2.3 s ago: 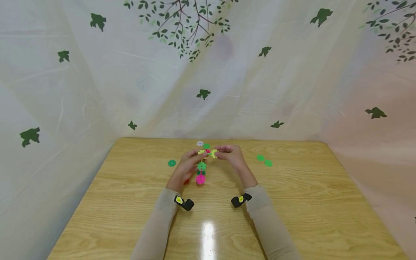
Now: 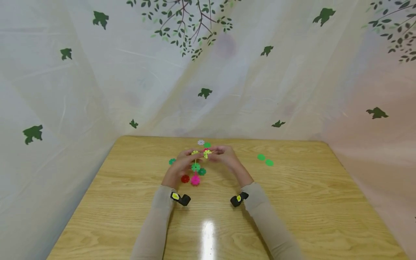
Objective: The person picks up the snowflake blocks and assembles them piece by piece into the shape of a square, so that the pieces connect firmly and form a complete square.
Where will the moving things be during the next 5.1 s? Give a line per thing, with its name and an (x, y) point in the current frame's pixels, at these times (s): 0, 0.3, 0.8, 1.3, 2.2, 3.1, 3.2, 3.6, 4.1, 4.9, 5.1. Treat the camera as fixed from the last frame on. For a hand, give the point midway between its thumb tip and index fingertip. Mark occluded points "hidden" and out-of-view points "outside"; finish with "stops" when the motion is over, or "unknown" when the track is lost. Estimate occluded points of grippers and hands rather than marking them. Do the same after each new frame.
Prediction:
dark green snowflake block: (202, 172) (202, 172) (202, 171) (208, 172) (217, 158) (215, 152) stops
right hand: (209, 154) (206, 164) (202, 172) (211, 173) (218, 156) (217, 150) stops

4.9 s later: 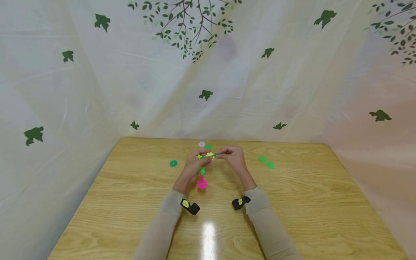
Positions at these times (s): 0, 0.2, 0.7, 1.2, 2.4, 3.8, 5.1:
light green snowflake block: (270, 165) (270, 165) (270, 165) (270, 165) (270, 164) (230, 152) (216, 151)
right hand: (217, 155) (217, 155) (216, 154) (214, 155) (269, 163) (232, 149) (218, 149)

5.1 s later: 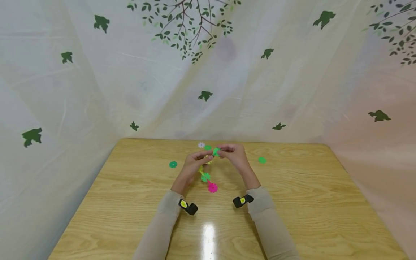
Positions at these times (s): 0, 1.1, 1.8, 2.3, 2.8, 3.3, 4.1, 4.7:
multicolored snowflake block assembly: (205, 174) (206, 175) (208, 176) (211, 175) stops
light green snowflake block: (216, 152) (216, 154) (213, 154) (211, 154) (211, 154) stops
light green snowflake block: (262, 160) (262, 160) (262, 160) (262, 160) (260, 162) (243, 161) (217, 153) (215, 154)
right hand: (218, 149) (222, 149) (260, 153) (261, 160) (261, 163) (244, 159) (218, 153) (216, 156)

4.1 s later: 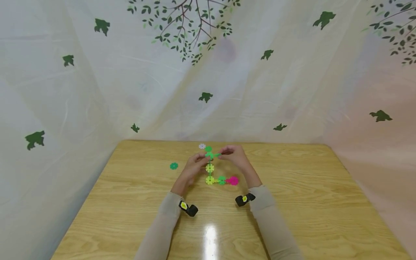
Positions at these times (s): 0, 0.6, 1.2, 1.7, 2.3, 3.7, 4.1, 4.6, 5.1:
pink snowflake block: hidden (208, 154) (208, 154) (208, 154) (208, 154) (216, 160) (219, 162) (217, 156) (216, 156)

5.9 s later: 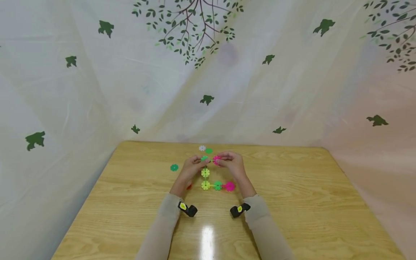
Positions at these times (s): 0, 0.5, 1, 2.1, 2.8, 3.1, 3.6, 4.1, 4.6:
pink snowflake block: (216, 160) (215, 161) (215, 161) (211, 162) (210, 163) (209, 162) stops
light green snowflake block: (209, 151) (209, 151) (209, 151) (208, 150) (215, 156) (218, 158) (216, 158) stops
right hand: (218, 157) (217, 158) (220, 153) (209, 150) (218, 155) (220, 156) (219, 159) stops

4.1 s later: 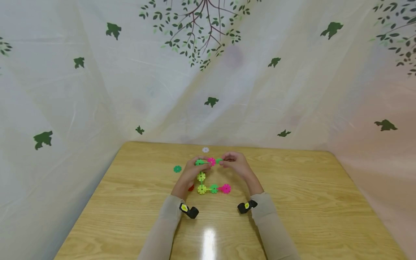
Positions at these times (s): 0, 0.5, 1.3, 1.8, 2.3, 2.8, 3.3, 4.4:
right hand: (221, 161) (220, 162) (219, 165) (219, 166) (218, 165) (219, 154) (212, 150) (207, 152)

